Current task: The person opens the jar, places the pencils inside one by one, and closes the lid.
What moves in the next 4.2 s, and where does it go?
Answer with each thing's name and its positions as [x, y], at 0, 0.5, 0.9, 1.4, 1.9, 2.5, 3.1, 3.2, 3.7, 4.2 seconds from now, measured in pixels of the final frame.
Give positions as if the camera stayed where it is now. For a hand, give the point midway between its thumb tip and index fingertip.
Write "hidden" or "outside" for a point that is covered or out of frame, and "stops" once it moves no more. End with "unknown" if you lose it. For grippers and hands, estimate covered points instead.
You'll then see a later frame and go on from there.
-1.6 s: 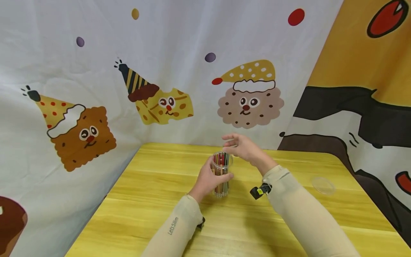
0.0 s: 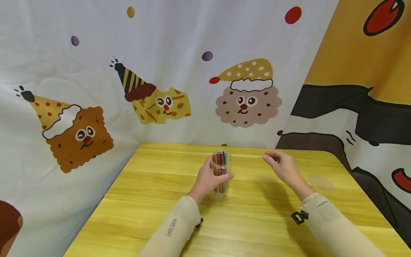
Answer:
clear round plastic lid: [320, 183] [320, 183] [311, 179] [234, 151] [217, 160] stops
right hand: [266, 156] [325, 180] [311, 178] [234, 152] [217, 162] [217, 163] [215, 154] [216, 153] [216, 158] [216, 160]

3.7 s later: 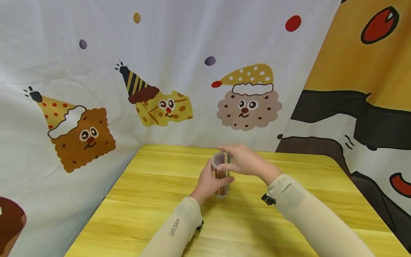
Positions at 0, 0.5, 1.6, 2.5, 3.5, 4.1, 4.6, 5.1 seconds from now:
left hand: [228, 167] [228, 166] [228, 169] [230, 168] [231, 168] [233, 174] [233, 173] unknown
right hand: [218, 159] [218, 161] [218, 158] [218, 166] stops

